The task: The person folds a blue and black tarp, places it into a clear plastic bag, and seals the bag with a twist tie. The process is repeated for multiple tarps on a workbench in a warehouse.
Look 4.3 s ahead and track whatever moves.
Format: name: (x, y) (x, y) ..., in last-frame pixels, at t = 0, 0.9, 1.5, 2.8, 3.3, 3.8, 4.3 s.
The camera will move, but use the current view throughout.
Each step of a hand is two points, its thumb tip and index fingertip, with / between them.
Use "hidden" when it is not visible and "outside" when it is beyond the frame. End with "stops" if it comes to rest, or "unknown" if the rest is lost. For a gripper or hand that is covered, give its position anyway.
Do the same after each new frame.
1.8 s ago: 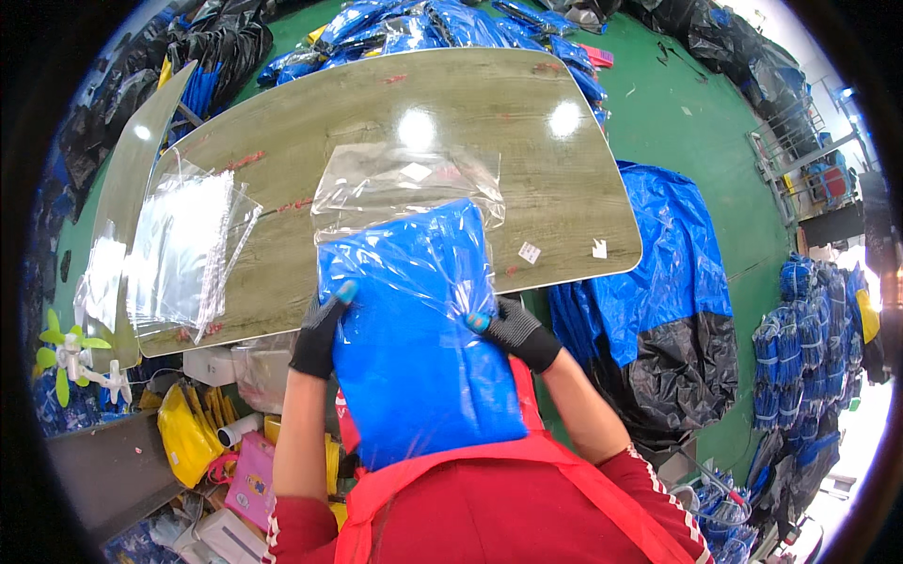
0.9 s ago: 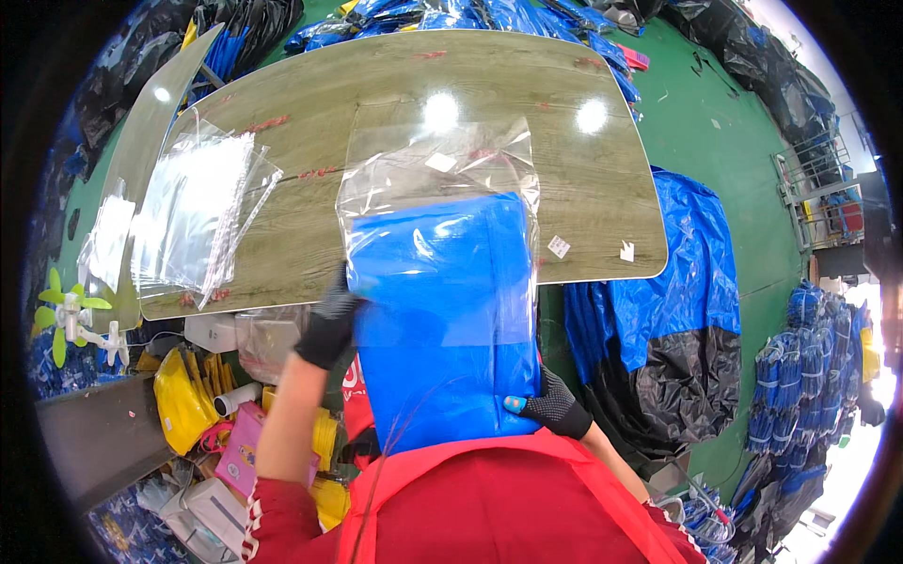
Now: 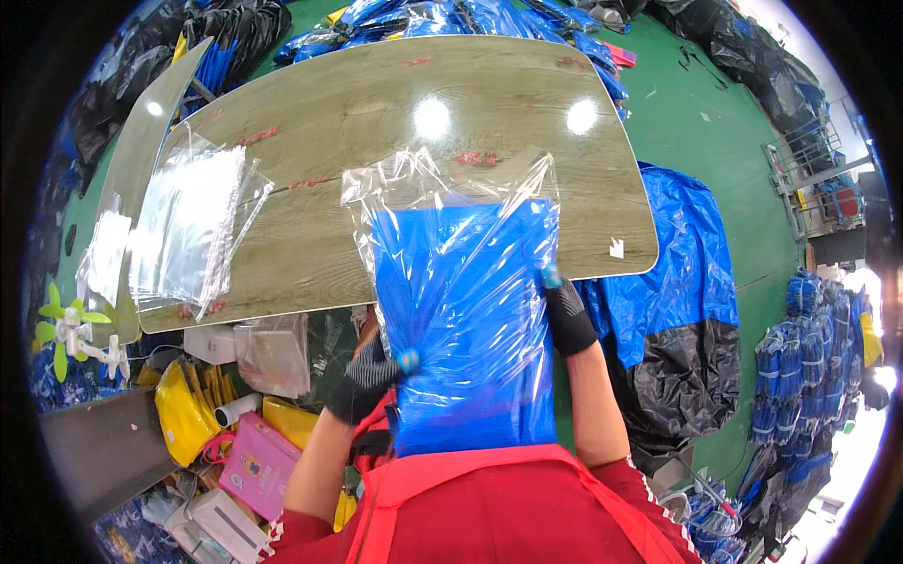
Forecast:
folded blue tarp: (468, 327) (423, 324) (458, 251) (484, 167) (464, 287) (467, 288) (457, 282)
clear plastic bag: (459, 289) (418, 302) (428, 236) (492, 138) (461, 279) (465, 274) (456, 270)
left hand: (407, 349)/(401, 309) (377, 399)/(374, 371) (478, 376)/(463, 372) (117, 163)/(190, 94) (342, 140)/(367, 154) (372, 173)/(387, 183) (379, 182)/(385, 165)
right hand: (546, 277)/(519, 279) (486, 377)/(488, 331) (553, 321)/(568, 234) (725, 94)/(697, 66) (517, 119)/(532, 109) (380, 170)/(389, 161) (418, 128)/(429, 132)

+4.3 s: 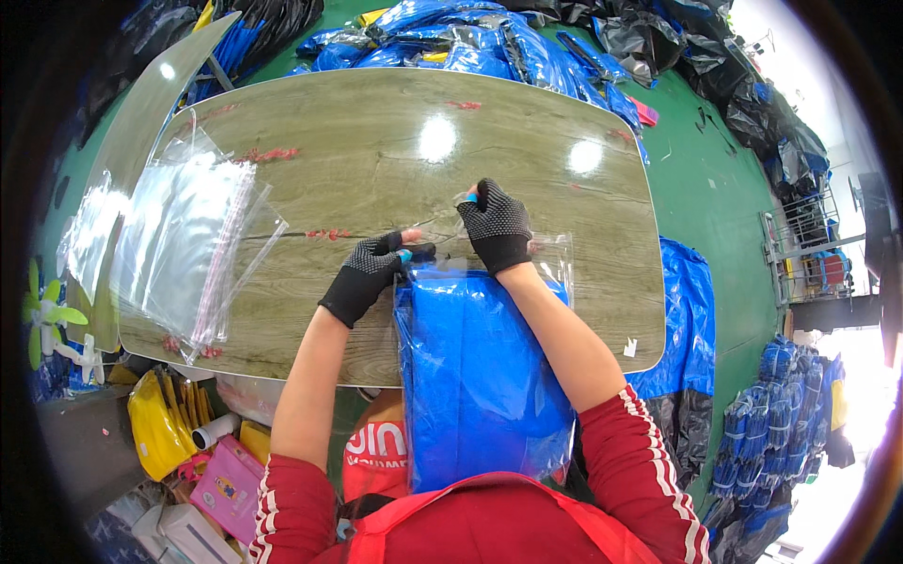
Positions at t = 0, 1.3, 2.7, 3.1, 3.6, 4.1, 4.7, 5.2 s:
folded blue tarp: (483, 374) (492, 379) (481, 390) (452, 368) (598, 50) hidden hidden hidden
clear plastic bag: (483, 360) (493, 372) (482, 387) (454, 363) (598, 50) hidden hidden hidden
blue and black tarp with straps: (684, 352) (684, 352) (684, 352) (684, 352) (655, 358) (725, 316) (591, 372) (500, 326)
left hand: (414, 253)/(419, 228) (490, 310)/(502, 277) (365, 298)/(376, 285) (390, 320)/(378, 289) (503, 42)/(506, 55) (580, 71)/(594, 117) (192, 156)/(192, 124) (183, 283)/(161, 257)
right hand: (463, 194)/(473, 200) (564, 319)/(560, 315) (476, 327)/(471, 294) (596, 350)/(615, 334) (599, 324)/(596, 321) (626, 447)/(626, 428) (357, 535)/(340, 522) (661, 342)/(686, 348)

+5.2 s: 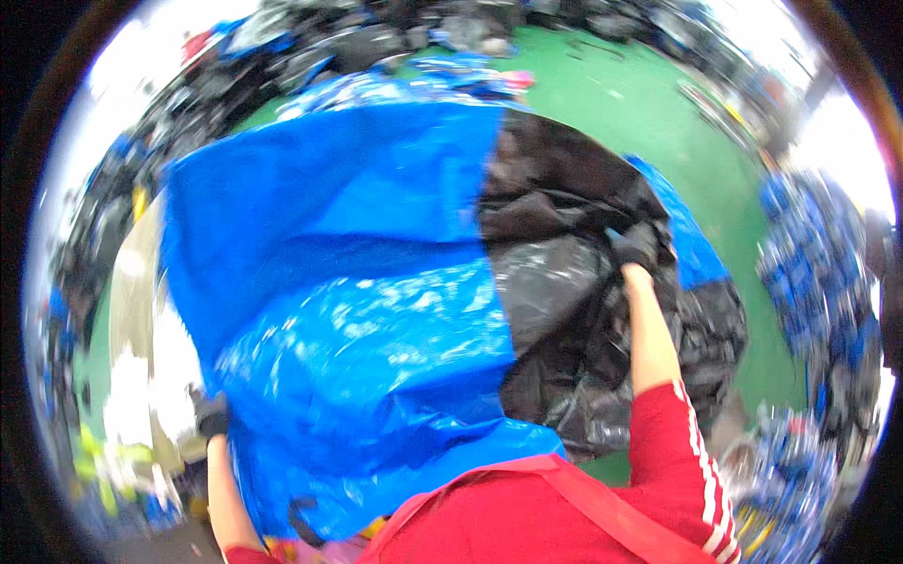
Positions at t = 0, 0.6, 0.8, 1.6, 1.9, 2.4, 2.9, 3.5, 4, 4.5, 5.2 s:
blue and black tarp with straps: (430, 296) (364, 331) (371, 324) (364, 324) (288, 386) (373, 300) (377, 279) (393, 297) (371, 268) (367, 274) (373, 318)
left hand: (217, 393)/(194, 382) (263, 479)/(265, 472) (284, 484)/(292, 479) (321, 509)/(317, 507) (233, 560)/(229, 547) (371, 368)/(343, 329) (519, 332)/(526, 307) (435, 281)/(425, 233) (442, 284)/(420, 232) (450, 281)/(447, 243) (307, 289)/(302, 272)
right hand: (609, 238)/(639, 229) (603, 178)/(622, 163) (598, 183)/(612, 179) (586, 58)/(604, 75) (556, 69)/(577, 73) (514, 105)/(519, 91) (521, 127)/(550, 98) (629, 206)/(622, 169) (457, 111)/(466, 85) (427, 107)/(440, 87) (498, 274)/(500, 268)

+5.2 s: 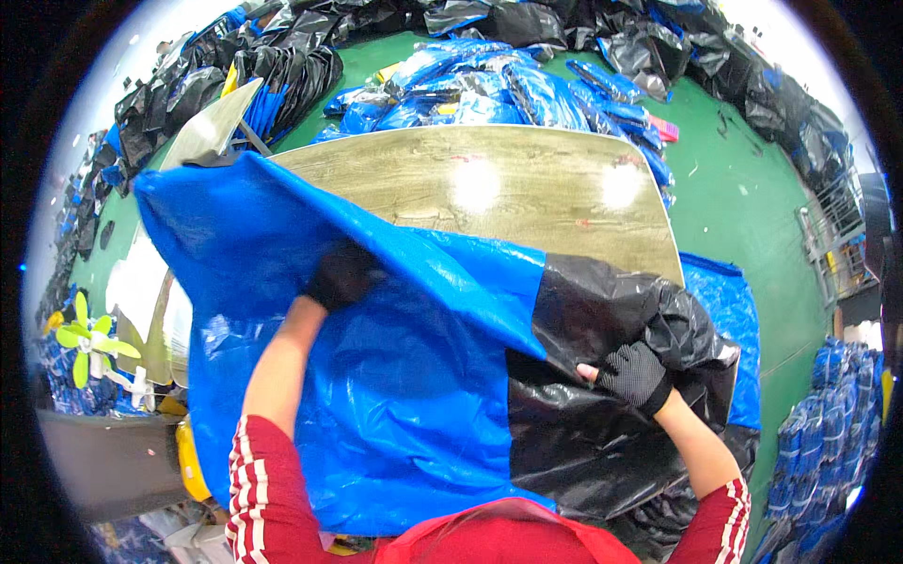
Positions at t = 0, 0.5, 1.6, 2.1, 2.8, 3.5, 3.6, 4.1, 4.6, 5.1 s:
blue and black tarp with straps: (444, 367) (433, 395) (476, 368) (428, 368) (455, 356) (509, 347) (526, 341) (444, 326) (409, 339) (474, 337)
left hand: (375, 275)/(377, 253) (272, 226)/(256, 219) (515, 317)/(518, 265) (224, 237)/(216, 225) (230, 230)/(220, 208) (581, 352)/(612, 304) (588, 359)/(619, 320) (250, 399)/(271, 387) (210, 424)/(205, 412) (310, 349)/(296, 345)
right hand: (591, 375)/(595, 366) (612, 355)/(599, 336) (659, 217)/(667, 199) (631, 287)/(634, 245) (623, 286)/(630, 254) (637, 441)/(635, 424) (647, 409)/(648, 397) (588, 289)/(607, 282) (611, 306)/(630, 303) (610, 314)/(641, 303)

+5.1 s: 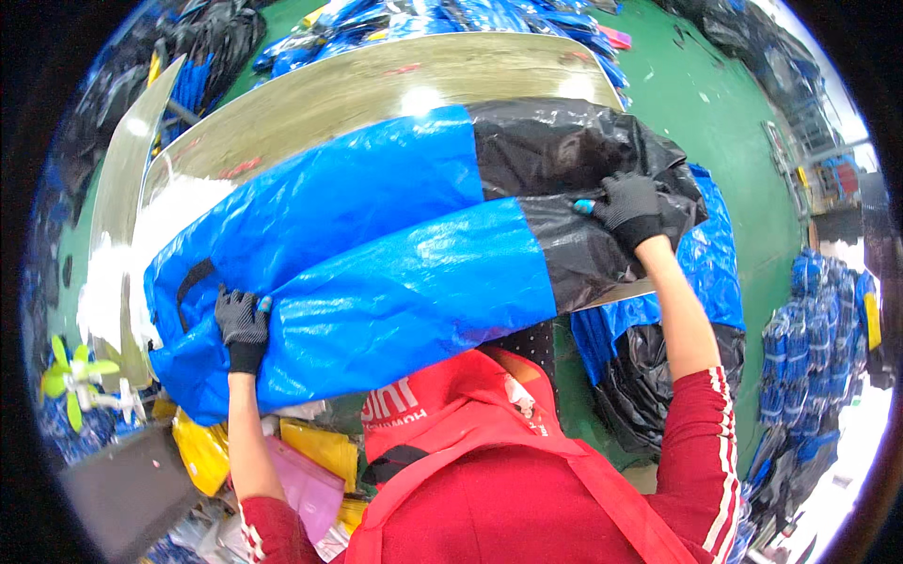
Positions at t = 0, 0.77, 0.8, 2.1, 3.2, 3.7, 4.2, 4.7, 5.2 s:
blue and black tarp with straps: (430, 247) (473, 253) (471, 250) (368, 288) (424, 255) (449, 248) (463, 248) (457, 251) (346, 269)
left hand: (267, 299)/(253, 299) (503, 279)/(527, 251) (506, 284)/(529, 257) (205, 407)/(203, 383) (210, 300)/(198, 277) (366, 265)/(337, 216) (522, 246)/(500, 182) (567, 257)/(553, 201) (401, 343)/(413, 289)
right hand: (573, 207)/(606, 194) (587, 229)/(598, 216) (580, 196)/(591, 191) (556, 160)/(576, 149) (536, 178)/(569, 176) (539, 187)/(552, 170) (618, 192)/(622, 172) (649, 240)/(676, 211) (415, 326)/(384, 272)

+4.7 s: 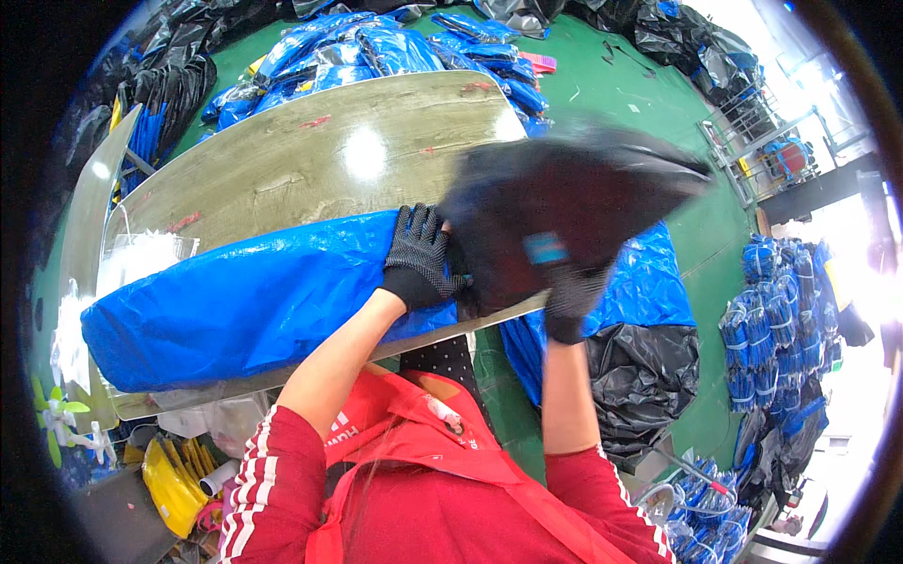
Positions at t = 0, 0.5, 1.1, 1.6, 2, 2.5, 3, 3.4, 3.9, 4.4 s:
blue and black tarp with straps: (360, 282) (265, 303) (243, 320) (272, 308) (275, 305) (250, 310) (332, 272) (352, 295) (361, 291) (365, 299)
left hand: (467, 277)/(453, 227) (310, 364)/(315, 315) (208, 316)/(193, 278) (155, 336)/(134, 327) (124, 329)/(135, 346) (89, 358)/(92, 340) (450, 254)/(430, 220) (427, 240)/(430, 228) (387, 243)/(396, 209) (321, 209)/(321, 193)
right hand: (532, 246)/(560, 213) (327, 351)/(295, 304) (288, 348)/(272, 290) (251, 314)/(249, 296) (228, 310)/(239, 274) (226, 309)/(227, 280) (264, 343)/(260, 333) (306, 404)/(293, 378) (377, 308)/(414, 246) (313, 149)/(318, 143)

